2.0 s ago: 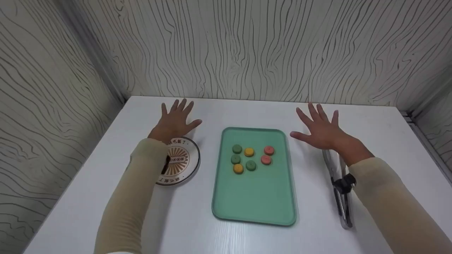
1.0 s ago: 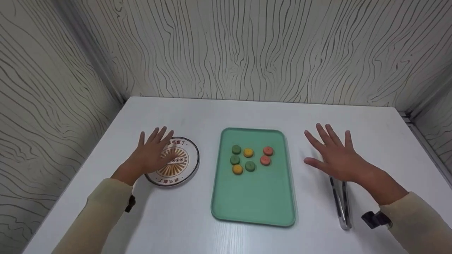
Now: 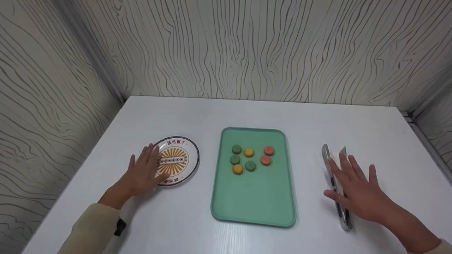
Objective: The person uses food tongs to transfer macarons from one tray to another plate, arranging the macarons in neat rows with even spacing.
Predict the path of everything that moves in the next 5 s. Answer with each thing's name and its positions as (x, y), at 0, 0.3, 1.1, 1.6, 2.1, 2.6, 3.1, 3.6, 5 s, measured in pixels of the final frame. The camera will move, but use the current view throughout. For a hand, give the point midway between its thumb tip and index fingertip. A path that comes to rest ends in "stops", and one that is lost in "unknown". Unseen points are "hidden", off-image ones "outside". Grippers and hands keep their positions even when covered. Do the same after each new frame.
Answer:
metal food tongs: (339, 186) (339, 186) (339, 186) (340, 185) (341, 183) (343, 182) (342, 181) (342, 177) (337, 173)
right hand: (332, 180) (338, 183) (342, 188) (343, 191) (346, 191) (346, 190) (346, 190) (348, 185) (343, 179)

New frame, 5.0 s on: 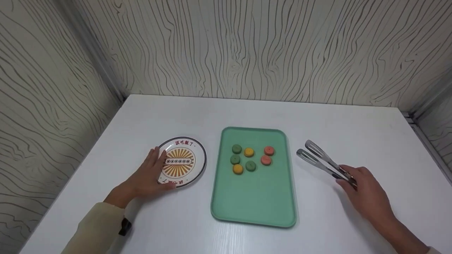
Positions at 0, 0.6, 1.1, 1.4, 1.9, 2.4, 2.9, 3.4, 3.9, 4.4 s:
metal food tongs: (338, 174) (338, 171) (336, 168) (334, 166) (332, 167) (329, 167) (323, 164) (316, 162) (313, 163) (308, 165)
right hand: (344, 180) (342, 177) (340, 175) (336, 173) (334, 174) (332, 175) (327, 173) (320, 171) (316, 172) (311, 174)

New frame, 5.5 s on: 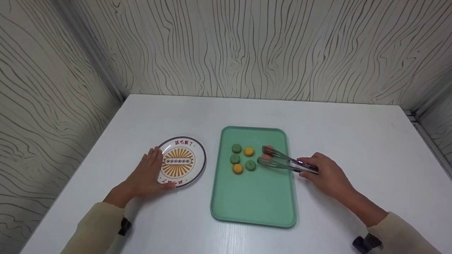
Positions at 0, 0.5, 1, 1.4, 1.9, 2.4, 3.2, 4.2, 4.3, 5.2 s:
metal food tongs: (299, 165) (298, 165) (297, 165) (297, 165) (296, 165) (297, 165) (296, 165) (290, 158) (288, 157) (266, 148)
pink macaron: (266, 159) (266, 159) (266, 159) (266, 159) (265, 158) (265, 157) (265, 157) (258, 150) (256, 150) (234, 141)
right hand: (304, 174) (302, 175) (302, 174) (301, 174) (301, 175) (301, 175) (301, 174) (296, 169) (295, 167) (271, 157)

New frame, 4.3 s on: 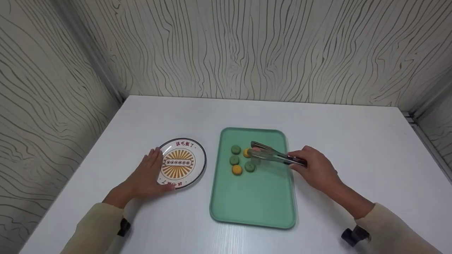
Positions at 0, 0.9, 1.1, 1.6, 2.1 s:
metal food tongs: (287, 159) (265, 150) (261, 149) (248, 146) (232, 142)
pink macaron: (256, 151) (234, 142) (229, 142) (216, 140) (200, 138)
right hand: (294, 169) (270, 159) (265, 157) (252, 155) (237, 151)

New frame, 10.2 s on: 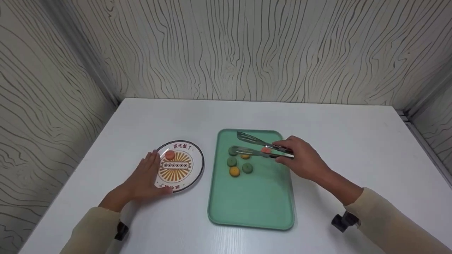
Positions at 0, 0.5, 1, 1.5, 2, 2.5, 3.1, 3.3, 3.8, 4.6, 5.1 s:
metal food tongs: (275, 151) (287, 154) (295, 157) (294, 157) (293, 158) stops
right hand: (280, 159) (292, 162) (301, 165) (300, 165) (298, 166) (298, 167) stops

